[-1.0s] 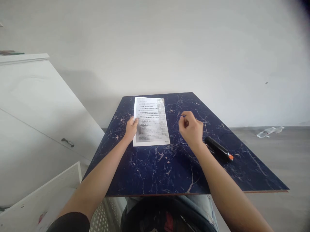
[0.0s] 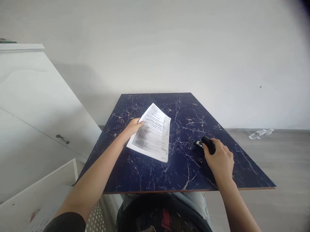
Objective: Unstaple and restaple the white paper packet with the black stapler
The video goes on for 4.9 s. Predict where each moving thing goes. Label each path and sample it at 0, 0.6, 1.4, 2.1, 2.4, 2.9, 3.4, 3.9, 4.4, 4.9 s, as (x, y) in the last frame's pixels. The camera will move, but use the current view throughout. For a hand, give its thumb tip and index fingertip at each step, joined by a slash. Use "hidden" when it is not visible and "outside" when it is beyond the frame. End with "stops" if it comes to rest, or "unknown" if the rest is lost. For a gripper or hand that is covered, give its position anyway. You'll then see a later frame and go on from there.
white printed paper packet: (152, 133) (155, 145) (151, 154) (142, 161) (139, 161) (134, 162) stops
black stapler: (208, 146) (208, 146) (208, 146) (208, 146) (208, 145) (208, 146) (208, 146) (209, 146) (210, 147) (179, 127)
left hand: (146, 122)/(146, 122) (144, 128)/(139, 124) (158, 150)/(161, 136) (151, 155)/(156, 146) (147, 160)/(158, 145) (141, 159)/(154, 146) (148, 152)/(157, 143) (159, 131)/(160, 128) (155, 130)/(155, 129) (154, 130)/(154, 131)
right hand: (206, 145)/(209, 141) (205, 145)/(210, 141) (205, 145)/(210, 141) (206, 144)/(210, 141) (206, 144)/(210, 141) (206, 144)/(210, 140) (206, 144)/(209, 140) (209, 147)/(211, 141) (207, 149)/(213, 148) (177, 129)/(180, 127)

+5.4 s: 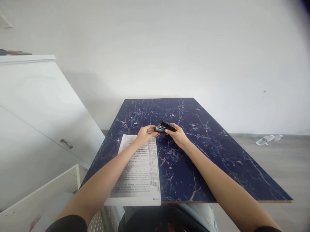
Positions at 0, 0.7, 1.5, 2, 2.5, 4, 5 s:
small silver staple strip: (135, 122) (135, 122) (135, 122) (135, 122) (135, 122) (143, 120) (157, 131)
left hand: (159, 133)/(158, 128) (158, 132)/(157, 128) (158, 132)/(157, 127) (155, 129)/(155, 128) (152, 127)/(152, 127) (143, 120)/(144, 117) (158, 131)/(159, 129)
right hand: (166, 131)/(168, 125) (173, 123)/(168, 125) (174, 124)/(169, 126) (175, 124)/(170, 126) (177, 122)/(174, 126) (174, 133)/(176, 130) (173, 133)/(174, 130)

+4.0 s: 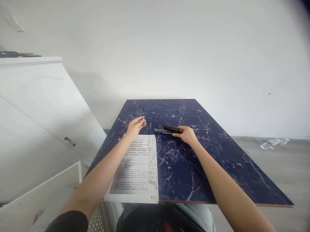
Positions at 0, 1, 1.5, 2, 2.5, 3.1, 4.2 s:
small silver staple strip: (144, 121) (157, 131) (157, 132) (156, 131) (156, 131) (158, 131) hidden
left hand: (144, 121)/(144, 117) (158, 132)/(159, 129) (157, 133)/(158, 131) (157, 133)/(157, 132) (156, 132)/(156, 131) (157, 133)/(156, 131) (156, 132)/(154, 129)

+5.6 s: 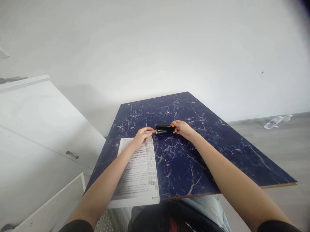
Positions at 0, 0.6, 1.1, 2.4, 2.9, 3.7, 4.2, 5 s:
white printed paper packet: (136, 169) (136, 169) (136, 169) (136, 169) (135, 169) (155, 136) (155, 136) (153, 128)
black stapler: (165, 129) (164, 130) (162, 130) (198, 137) stops
left hand: (153, 133)/(153, 131) (157, 136)/(152, 144) (157, 137)/(152, 144) (156, 135)/(151, 144) (132, 119)/(128, 129) (144, 133)/(140, 132) (142, 133)/(139, 136) (139, 125)/(141, 125)
right hand: (172, 123)/(172, 124) (171, 122)/(170, 125) (165, 131)/(160, 125) (191, 115)/(197, 114) (151, 156)/(142, 155) (167, 130)/(163, 124) (174, 129)/(170, 128) (167, 127)/(169, 124)

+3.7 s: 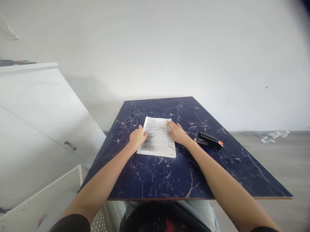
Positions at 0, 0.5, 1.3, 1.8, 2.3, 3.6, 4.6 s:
white printed paper packet: (157, 136) (157, 136) (156, 128) (155, 131) (156, 132) (159, 131) (157, 127)
black stapler: (209, 140) (209, 140) (209, 140) (209, 140) (209, 140) (209, 140) (182, 140)
left hand: (147, 132)/(143, 131) (145, 131)/(141, 134) (143, 123)/(144, 124) (144, 125)/(145, 124) (148, 130)/(152, 131) (152, 135)/(153, 124) (151, 132)/(150, 120)
right hand: (170, 131)/(166, 125) (176, 132)/(172, 129) (170, 128)/(173, 126) (167, 135)/(166, 130) (169, 133)/(168, 131) (182, 127)/(183, 127) (183, 142)/(183, 139)

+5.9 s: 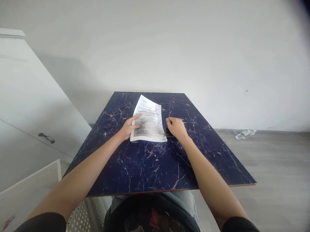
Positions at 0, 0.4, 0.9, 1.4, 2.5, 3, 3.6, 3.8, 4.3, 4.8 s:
left hand: (142, 126)/(142, 114) (142, 126)/(142, 114) (142, 126)/(143, 114) (142, 126)/(143, 114) (142, 126)/(142, 115) (141, 127)/(143, 116) (141, 127)/(143, 116) (140, 127)/(143, 116) (140, 128)/(143, 118) (137, 127)/(139, 121)
right hand: (167, 119)/(169, 127) (166, 121)/(166, 128) (164, 123)/(165, 128) (164, 124)/(164, 127) (163, 127)/(162, 128) (163, 125)/(163, 128) (168, 119)/(169, 126) (167, 120)/(169, 127) (169, 120)/(171, 126) (143, 144)/(144, 143)

